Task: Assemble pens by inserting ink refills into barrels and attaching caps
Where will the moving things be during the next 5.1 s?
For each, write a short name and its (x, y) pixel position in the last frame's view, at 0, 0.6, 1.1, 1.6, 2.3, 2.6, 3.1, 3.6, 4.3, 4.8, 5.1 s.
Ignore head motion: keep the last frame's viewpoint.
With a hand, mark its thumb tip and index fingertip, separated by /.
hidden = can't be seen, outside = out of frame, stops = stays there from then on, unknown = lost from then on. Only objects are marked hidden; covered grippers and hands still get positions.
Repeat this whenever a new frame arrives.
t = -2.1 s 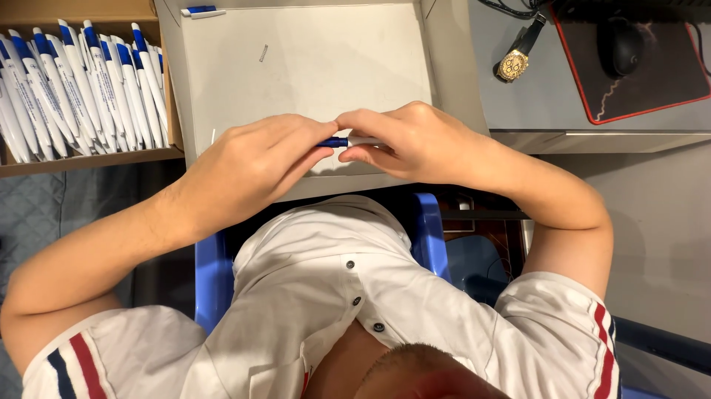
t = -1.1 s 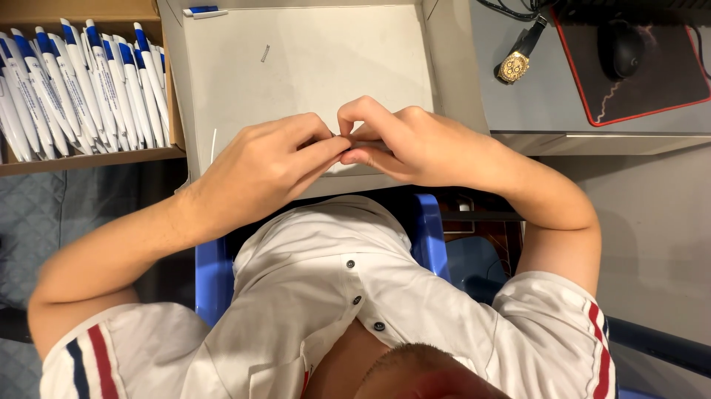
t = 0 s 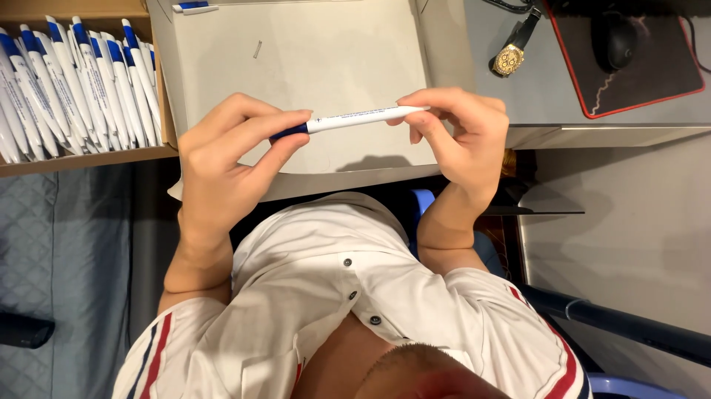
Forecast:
white pen with blue cap: (349, 120) (350, 130) (349, 125) (346, 124) (351, 131) (354, 137) (350, 126) (349, 126) (347, 127) (348, 130) (349, 134)
left hand: (306, 128)/(305, 112) (313, 139)/(307, 126) (311, 131)/(306, 122) (302, 127)/(302, 121) (319, 144)/(312, 126) (325, 149)/(319, 130) (313, 137)/(309, 128) (311, 135)/(313, 125) (315, 139)/(308, 123) (319, 144)/(310, 126) (322, 145)/(313, 130)
right hand: (411, 105)/(403, 105) (417, 103)/(408, 142) (427, 109)/(401, 125) (403, 116)/(401, 111) (406, 112)/(401, 130) (413, 115)/(411, 154) (403, 129)/(401, 103) (398, 118)/(397, 112) (399, 114)/(396, 112) (401, 116)/(399, 128) (409, 115)/(408, 146)

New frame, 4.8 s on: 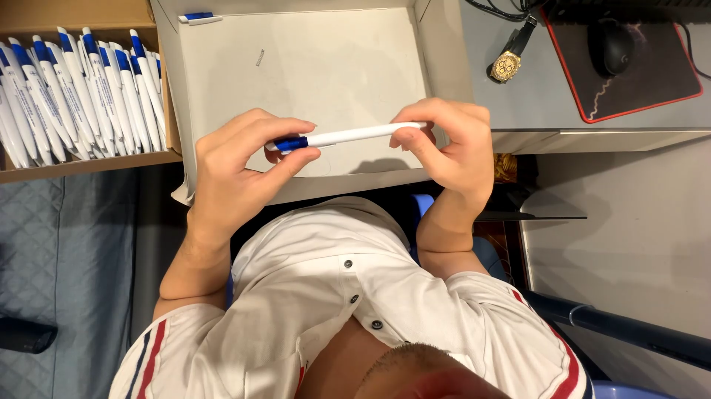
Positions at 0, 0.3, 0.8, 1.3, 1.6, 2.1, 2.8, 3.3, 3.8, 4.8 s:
left hand: (319, 148)/(310, 131) (321, 150)/(312, 134) (321, 150)/(313, 133) (315, 146)/(311, 128) (310, 144)/(308, 128) (305, 137)/(304, 124) (306, 135)/(302, 125) (304, 135)/(302, 127) (305, 137)/(300, 124) (297, 130)/(292, 121)
right hand: (399, 121)/(396, 133) (406, 120)/(406, 150) (405, 122)/(408, 152) (398, 118)/(397, 114) (399, 114)/(402, 109) (397, 115)/(400, 112) (395, 121)/(394, 119) (401, 120)/(399, 137) (401, 117)/(395, 116) (396, 124)/(393, 118)

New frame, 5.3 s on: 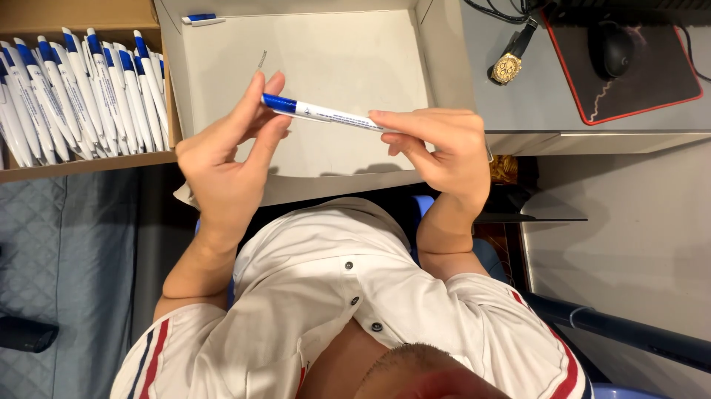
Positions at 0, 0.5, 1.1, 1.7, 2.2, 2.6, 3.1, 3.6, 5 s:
white pen with blue cap: (332, 116) (343, 120) (315, 121) (57, 125) hidden hidden hidden hidden hidden
left hand: (283, 115)/(262, 77) (289, 123)/(280, 103) (264, 121)/(250, 104) outside/(51, 99) (13, 64)/(8, 76) (34, 64)/(19, 63) (57, 61)/(24, 55) (82, 48)/(63, 30) (228, 173)/(230, 167)
right hand: (390, 127)/(377, 121) (399, 119)/(388, 115) (392, 129)/(382, 114) (402, 120)/(387, 118) (402, 121)/(387, 123) (401, 122)/(388, 124) (402, 121)/(389, 126) (406, 123)/(393, 125) (440, 163)/(440, 150)

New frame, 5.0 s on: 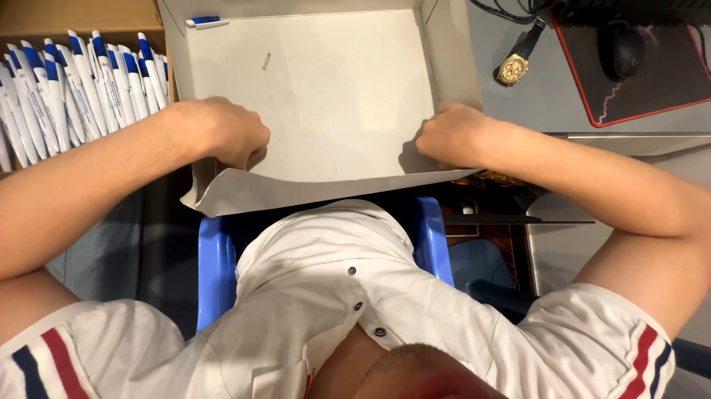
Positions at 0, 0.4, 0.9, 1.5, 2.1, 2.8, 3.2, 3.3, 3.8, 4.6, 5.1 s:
thin white ink refill: hidden hidden hidden hidden (257, 105) (345, 123) (363, 142) (363, 145) (359, 153) (360, 126) (360, 130)
left hand: (233, 174)/(235, 168) (222, 161)/(227, 170) (208, 157)/(224, 164) (203, 145)/(206, 155) (229, 84)/(247, 99) (340, 129)/(342, 122) (292, 84)/(294, 65) (267, 72)/(271, 66) (249, 88)/(255, 93) (247, 83)/(254, 94) (252, 78)/(261, 88)
right hand: (445, 165)/(445, 152) (441, 123)/(431, 107) (443, 108)/(424, 82) (437, 140)/(437, 117) (398, 122)/(410, 112) (362, 123)/(357, 122) (373, 130)/(379, 128) (370, 135)/(382, 134) (366, 152)/(365, 149) (365, 130)/(377, 128) (366, 131)/(379, 132)

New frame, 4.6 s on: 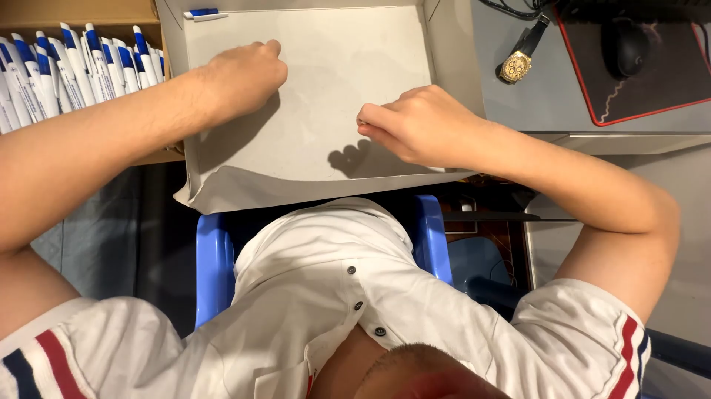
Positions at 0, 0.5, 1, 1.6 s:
left hand: (244, 76)/(251, 88) (249, 71)/(258, 81) (254, 69)/(268, 77) (325, 66)/(334, 63)
right hand: (365, 126)/(378, 124) (367, 127)/(379, 128) (367, 127)/(379, 128) (378, 103)/(368, 106)

